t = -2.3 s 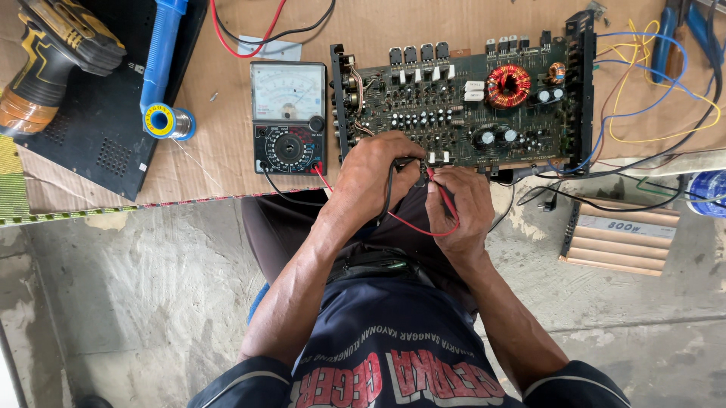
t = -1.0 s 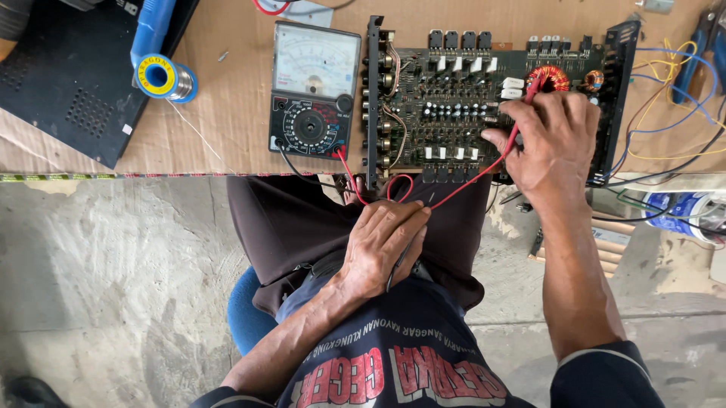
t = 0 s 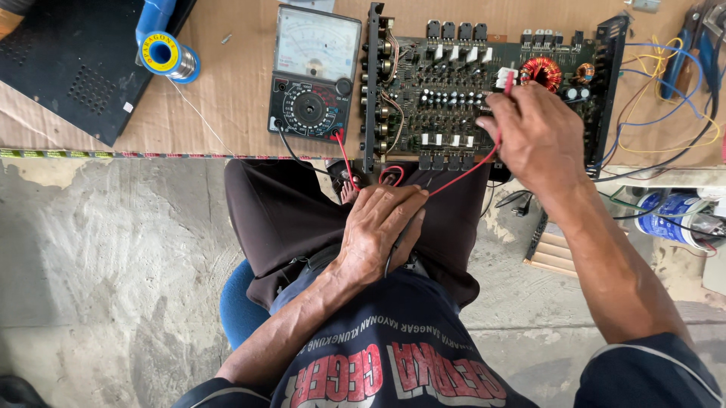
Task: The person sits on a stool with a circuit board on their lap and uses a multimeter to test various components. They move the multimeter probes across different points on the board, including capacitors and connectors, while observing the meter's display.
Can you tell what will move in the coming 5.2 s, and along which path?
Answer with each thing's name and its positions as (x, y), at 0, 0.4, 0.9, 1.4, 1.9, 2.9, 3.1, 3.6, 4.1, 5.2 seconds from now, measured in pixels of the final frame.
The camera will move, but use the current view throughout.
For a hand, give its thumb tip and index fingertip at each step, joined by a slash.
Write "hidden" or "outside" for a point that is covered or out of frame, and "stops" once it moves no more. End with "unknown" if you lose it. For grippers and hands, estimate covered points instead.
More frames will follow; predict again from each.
red multimeter probe: (507, 91) (530, 117) (522, 145) (496, 149) (502, 127) (494, 115) (497, 115) (504, 120) (518, 101) (522, 91)
black multimeter probe: (404, 232) (411, 209) (435, 164) (431, 165) (440, 133) (437, 127) (437, 126) (444, 127) (467, 106) (466, 105)
left hand: (425, 210)/(429, 196) (432, 190)/(437, 174) (456, 150)/(463, 131) (451, 150)/(454, 134) (456, 131)/(456, 113) (454, 126)/(456, 112) (452, 127)/(455, 111) (460, 121)/(464, 106) (482, 104)/(488, 87) (479, 97)/(488, 82)
right hand: (480, 122)/(492, 104) (515, 133)/(515, 102) (512, 133)/(520, 112) (481, 139)/(488, 121) (487, 124)/(498, 113) (480, 113)/(482, 108) (480, 113)/(482, 108) (491, 113)/(490, 110) (502, 95)/(508, 93) (508, 83)/(510, 90)

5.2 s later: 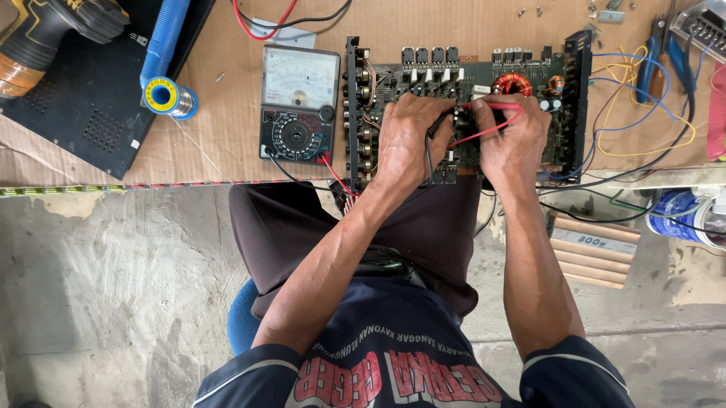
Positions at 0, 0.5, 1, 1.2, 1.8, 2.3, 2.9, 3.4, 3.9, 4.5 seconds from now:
red multimeter probe: (490, 105) (491, 105) (491, 105) (491, 105) (491, 105) (491, 105) (480, 130) (473, 129) (447, 222) (431, 231)
black multimeter probe: (438, 122) (437, 122) (437, 121) (436, 121) (437, 121) (437, 121) (427, 136) (435, 170) (421, 225) (413, 237)
left hand: (449, 114)/(456, 100) (451, 116)/(455, 102) (448, 114)/(454, 101) (449, 114)/(455, 101) (449, 113)/(455, 99) (449, 112)/(454, 98) (443, 131)/(447, 112) (442, 158)/(449, 131) (430, 210)/(437, 188) (423, 233)/(428, 213)
right hand: (476, 99)/(479, 106) (476, 99)/(480, 102) (477, 99)/(480, 102) (477, 98)/(478, 101) (478, 98)/(480, 103) (478, 97)/(481, 100) (460, 123)/(468, 115) (458, 123)/(467, 114) (435, 218)/(440, 206) (424, 236)/(428, 217)

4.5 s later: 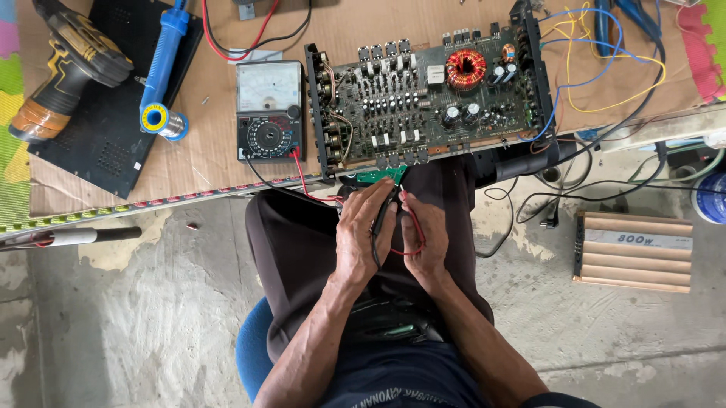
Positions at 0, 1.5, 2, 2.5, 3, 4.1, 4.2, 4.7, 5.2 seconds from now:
red multimeter probe: (410, 210) (396, 165) stops
black multimeter probe: (383, 211) (352, 190) (354, 191) (353, 192) (353, 191) (349, 192) (352, 192) stops
left hand: (394, 206)/(394, 184) (364, 181)/(359, 163) (365, 183)/(360, 164) (366, 183)/(361, 163) (363, 181)/(360, 163) (361, 181)/(358, 163) (365, 182)/(360, 164) stops
right hand: (403, 216)/(404, 196) (379, 159)/(383, 154) (380, 157)/(383, 153) stops

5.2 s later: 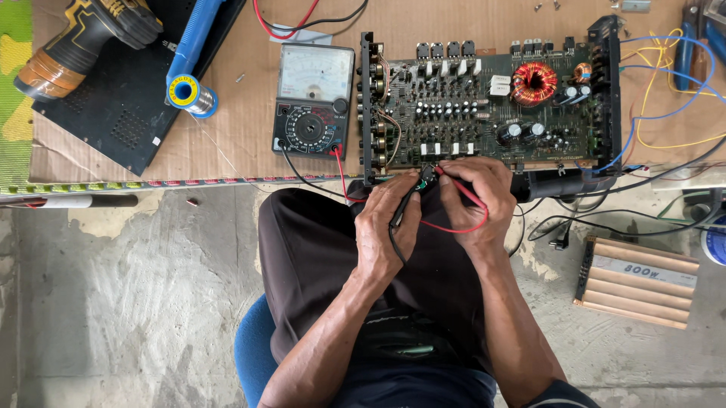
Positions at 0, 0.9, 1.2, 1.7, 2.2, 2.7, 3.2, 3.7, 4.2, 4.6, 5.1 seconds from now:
red multimeter probe: (456, 184) (468, 182) (467, 183) (471, 184) (470, 183) (471, 182) (471, 182) (470, 182) (498, 186) (485, 185) (485, 183)
black multimeter probe: (403, 206) (414, 205) (414, 205) (413, 206) (414, 205) (414, 205) (416, 205) (414, 205) (426, 208) (434, 206) (435, 206)
left hand: (417, 195)/(418, 177) (429, 196)/(430, 175) (430, 195)/(431, 174) (427, 195)/(429, 174) (428, 194)/(429, 173) (431, 195)/(431, 175) (431, 195)/(432, 176) (431, 195)/(433, 174) (444, 197)/(445, 176) (448, 197)/(450, 175) (447, 196)/(451, 173)
right hand: (441, 174)/(444, 170) (453, 172)/(456, 168) (450, 173)/(456, 168) (454, 173)/(459, 168) (455, 171)/(459, 168) (457, 171)/(459, 167) (455, 171)/(459, 167) (455, 171)/(459, 168) (482, 174)/(487, 172) (468, 174)/(474, 170) (469, 173)/(474, 169)

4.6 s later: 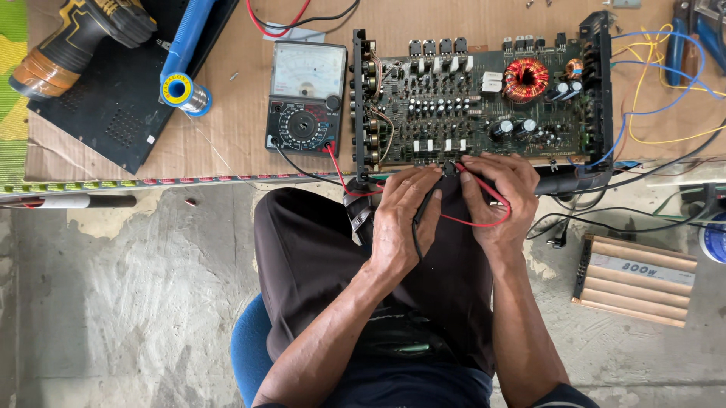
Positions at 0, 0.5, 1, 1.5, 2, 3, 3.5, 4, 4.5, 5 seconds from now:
red multimeter probe: (476, 180) (477, 178) (487, 180) (493, 180) (490, 177) (489, 178) (508, 169) (507, 167) (526, 162) (533, 162)
left hand: (439, 193)/(441, 171) (439, 191)/(442, 169) (440, 192)/(441, 172) (451, 187)/(452, 165) stops
right hand: (460, 170)/(466, 166) (460, 169)/(465, 164) (471, 168)/(474, 166) (475, 169)/(481, 166) (475, 168)/(481, 165) (474, 168)/(481, 165) (502, 156)/(506, 153) (497, 153)/(502, 152) (522, 151)/(528, 147) (526, 153)/(533, 147)

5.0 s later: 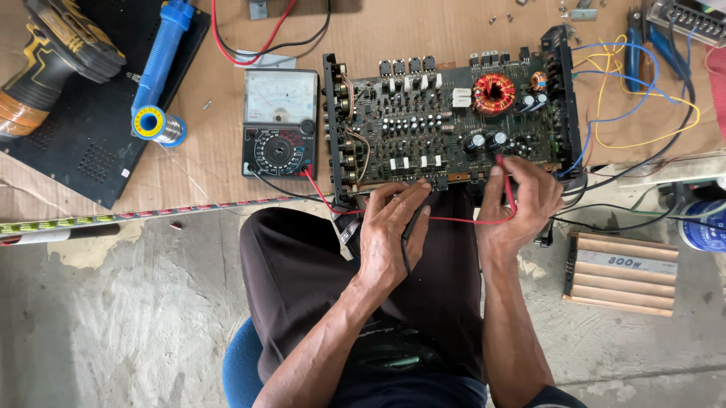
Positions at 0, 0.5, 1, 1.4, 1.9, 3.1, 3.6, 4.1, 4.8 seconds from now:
red multimeter probe: (505, 176) (515, 155) (513, 157) (515, 156) (438, 254) (400, 237) (405, 236) (370, 232) (370, 239)
black multimeter probe: (412, 220) (412, 221) (414, 222) (416, 223) (415, 264) (387, 256) (388, 255) (388, 236) (365, 243)
left hand: (427, 208)/(430, 187) (427, 208)/(430, 187) (427, 211)/(431, 188) (430, 212)/(433, 189) (425, 246)/(447, 208) (402, 235)/(407, 223) (408, 234)/(409, 224) (378, 231)/(397, 230) (341, 210)/(365, 213)
right hand: (497, 166)/(503, 161) (496, 160)/(490, 142) (492, 166)/(484, 154) (481, 167)/(485, 156) (418, 279)/(408, 274) (543, 115)/(547, 109) (544, 116)/(550, 113) (390, 237)/(401, 214) (440, 208)/(426, 187)

